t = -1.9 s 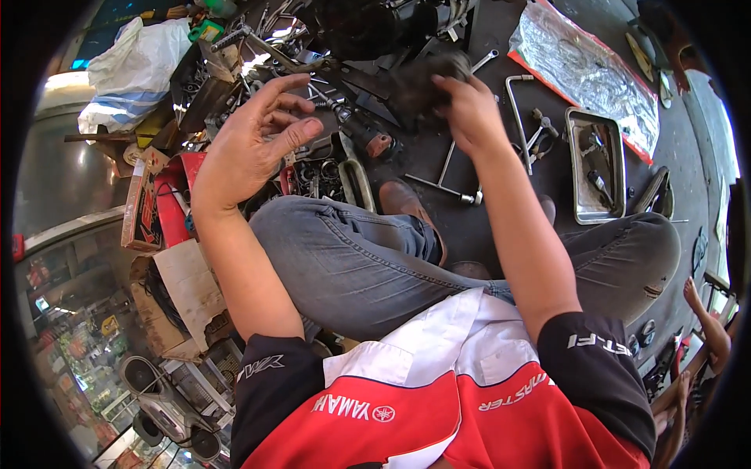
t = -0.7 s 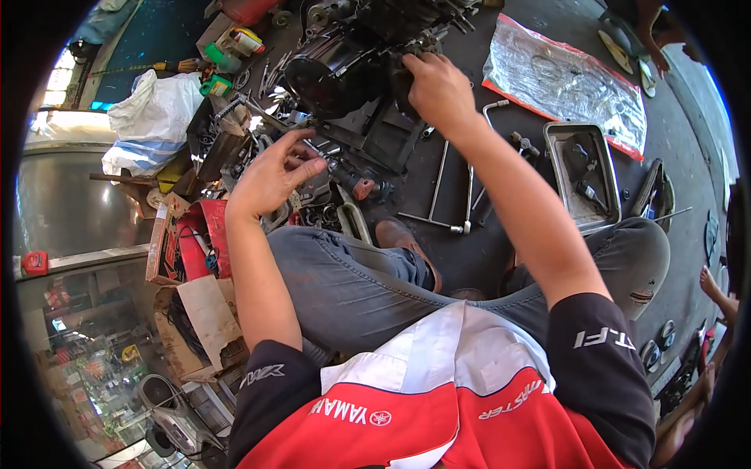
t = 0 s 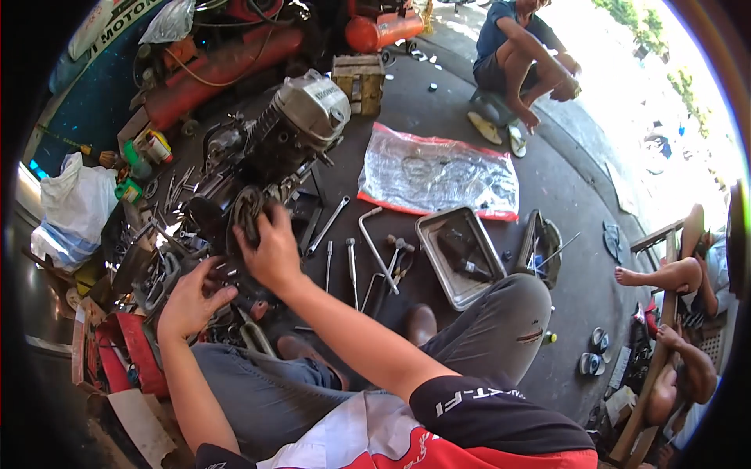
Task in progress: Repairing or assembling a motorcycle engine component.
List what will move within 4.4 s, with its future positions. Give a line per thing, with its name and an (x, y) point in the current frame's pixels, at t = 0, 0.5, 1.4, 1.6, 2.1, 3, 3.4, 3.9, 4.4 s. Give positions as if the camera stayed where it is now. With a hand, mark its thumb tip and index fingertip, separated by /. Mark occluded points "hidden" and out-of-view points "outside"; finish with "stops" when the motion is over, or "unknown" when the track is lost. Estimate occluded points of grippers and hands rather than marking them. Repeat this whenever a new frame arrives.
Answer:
dirty dark rag: (246, 213) (248, 199) (341, 285) (356, 286) (358, 311) stops
spark plug: hidden hidden hidden hidden hidden hidden (451, 214) (453, 199) (509, 197)
left hand: (234, 293)/(221, 259) (227, 282)/(211, 252) (294, 293)/(301, 284) (234, 246)/(225, 229) (210, 229)/(188, 206) (202, 236)/(178, 207) (191, 246)/(167, 213) (195, 240)/(173, 209) (214, 219)/(195, 182)
right hand: (239, 229)/(257, 208) (245, 217)/(253, 197) (343, 291)/(334, 269) (357, 298)/(363, 271) (444, 218)/(446, 214) (432, 170)/(433, 164) (463, 214)/(467, 213) (450, 201)/(454, 199) (505, 206)/(516, 203)

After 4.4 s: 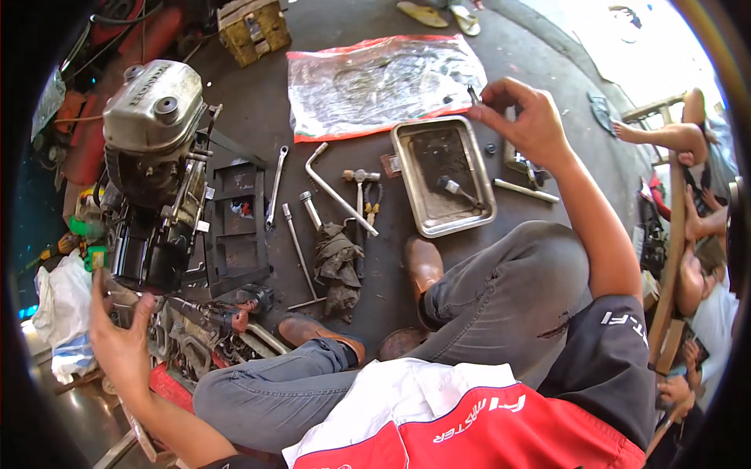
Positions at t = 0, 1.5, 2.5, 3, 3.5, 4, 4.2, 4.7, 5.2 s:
spark plug: (474, 96) (387, 245) (410, 201) (403, 175) (396, 122) outside outside (149, 148) (137, 160)
left hand: (134, 293)/(101, 269) (385, 247)/(388, 224) (388, 172)/(395, 171) (387, 177)/(394, 156) (352, 160)/(370, 130) (298, 186)/(302, 190) (353, 284)/(345, 239) (346, 333)/(335, 277) (337, 339)/(332, 292)
right hand: (472, 112)/(486, 102) (381, 280)/(371, 257) (414, 232)/(408, 224) (413, 207)/(412, 198) (419, 163)/(413, 166) outside outside (159, 138)/(168, 120) (139, 155)/(141, 142)

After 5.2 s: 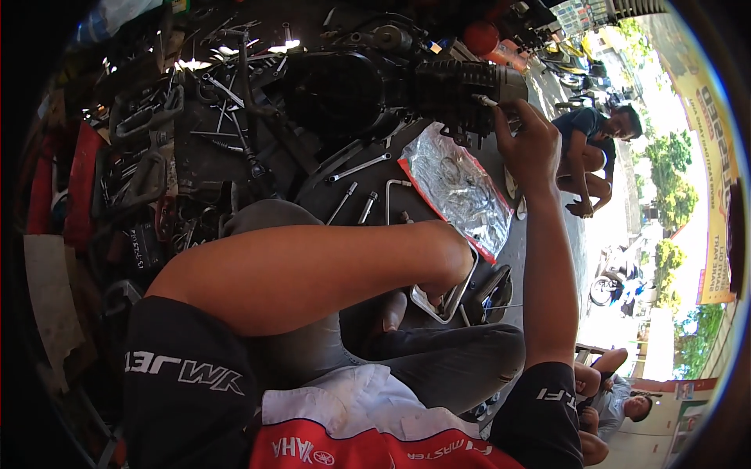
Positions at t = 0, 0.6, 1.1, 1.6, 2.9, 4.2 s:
right hand: (499, 111)/(504, 110) (491, 104)/(498, 103) (487, 103)/(492, 101) (482, 101)/(496, 109) (489, 102)/(498, 98) (479, 93)/(493, 102)

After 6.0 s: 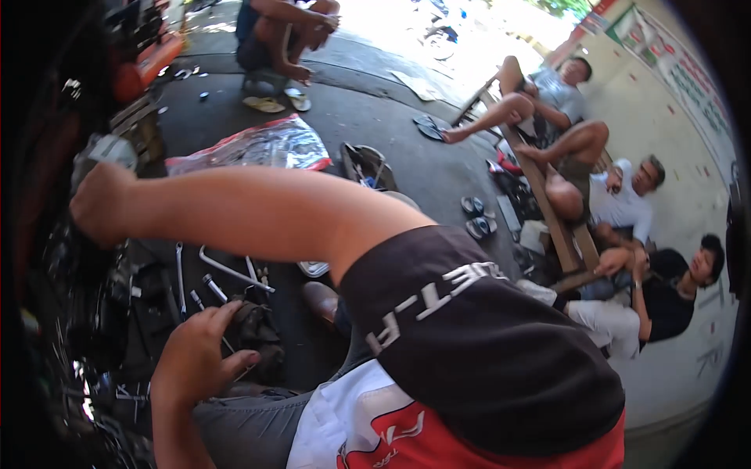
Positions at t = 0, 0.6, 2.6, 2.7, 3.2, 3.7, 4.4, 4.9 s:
left hand: (254, 364)/(233, 309) (264, 349)/(248, 299) (267, 352)/(247, 308) (267, 352)/(247, 309) (270, 353)/(248, 317) (272, 359)/(250, 315) (272, 352)/(251, 317) (254, 337)/(244, 316)
right hand: (101, 228)/(100, 221) (95, 229)/(91, 222) (99, 222)/(95, 213) (97, 222)/(93, 213) (99, 222)/(99, 209) (96, 219)/(95, 205) (99, 212)/(94, 203) (98, 196)/(101, 181)

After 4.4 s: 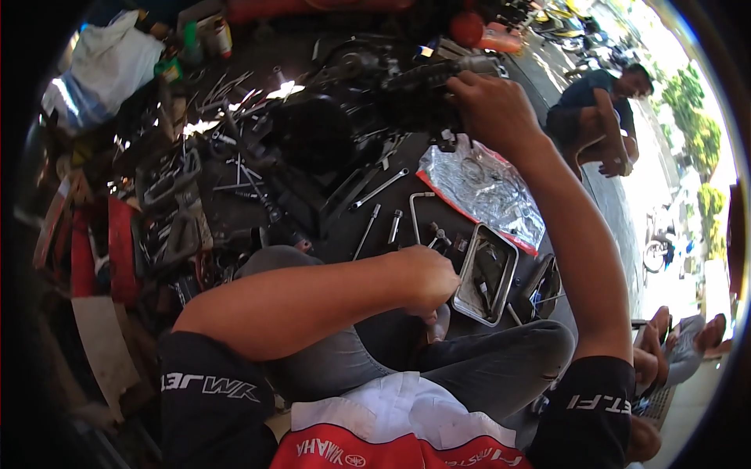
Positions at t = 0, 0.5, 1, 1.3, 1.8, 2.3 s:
left hand: (427, 322)/(440, 287) (440, 303)/(447, 284) (385, 283)/(397, 252) (381, 301)/(391, 279) (383, 304)/(386, 278) (381, 299)/(379, 261)
right hand: (454, 101)/(456, 91) (462, 92)/(470, 88) (481, 89)/(486, 81) (481, 90)/(488, 86) (468, 90)/(481, 92) (468, 90)/(469, 83)

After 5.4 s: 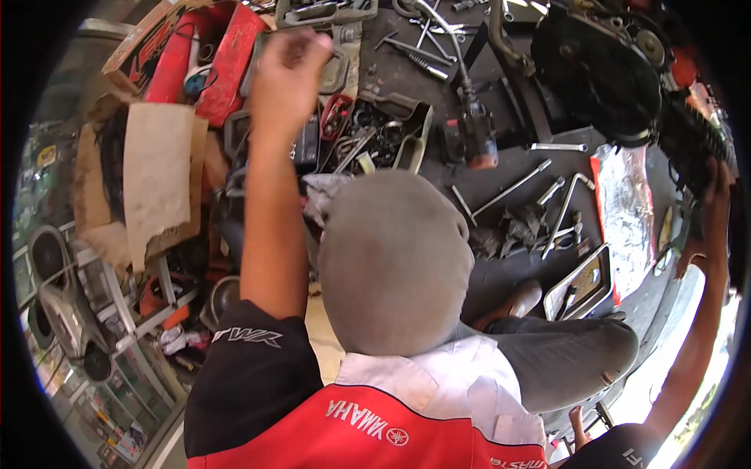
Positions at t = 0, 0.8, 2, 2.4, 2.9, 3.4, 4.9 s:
left hand: (343, 41)/(330, 38) (383, 61)/(387, 49) (686, 259)/(688, 274) (724, 216)/(730, 235) unknown
right hand: (715, 162)/(715, 150) (617, 309)/(628, 302) (666, 376)/(672, 370) unknown

